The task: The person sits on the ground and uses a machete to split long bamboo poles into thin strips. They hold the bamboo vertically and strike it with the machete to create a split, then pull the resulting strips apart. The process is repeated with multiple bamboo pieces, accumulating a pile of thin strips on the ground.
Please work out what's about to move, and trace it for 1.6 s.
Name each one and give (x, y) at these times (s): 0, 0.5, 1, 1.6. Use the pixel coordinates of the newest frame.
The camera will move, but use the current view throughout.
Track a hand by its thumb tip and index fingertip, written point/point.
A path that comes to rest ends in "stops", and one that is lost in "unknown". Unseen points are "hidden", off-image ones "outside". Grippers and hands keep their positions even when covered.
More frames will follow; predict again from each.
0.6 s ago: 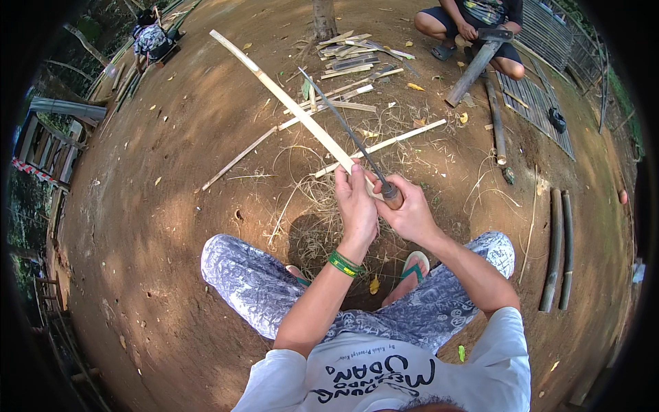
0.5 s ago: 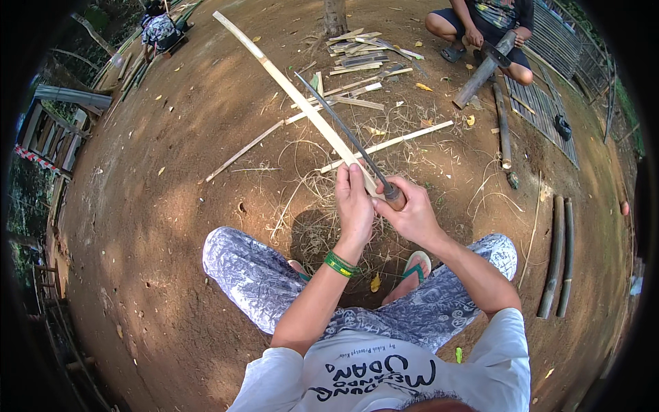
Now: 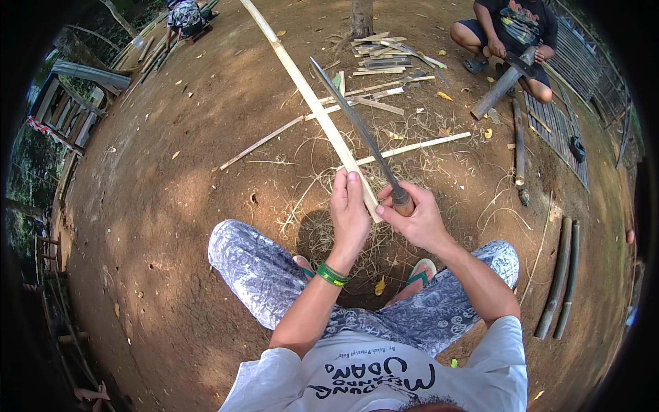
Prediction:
long pale bamboo strip: (312, 99) (342, 93) (344, 103) (290, 101)
machete with wooden handle: (364, 136) (361, 142) (351, 149) (356, 240)
left hand: (352, 174)/(364, 176) (360, 184)/(368, 178) (353, 184)/(366, 181) (289, 152)/(314, 139)
right hand: (379, 211)/(382, 197) (376, 211)/(379, 196) (381, 211)/(384, 197) (418, 236)/(423, 223)

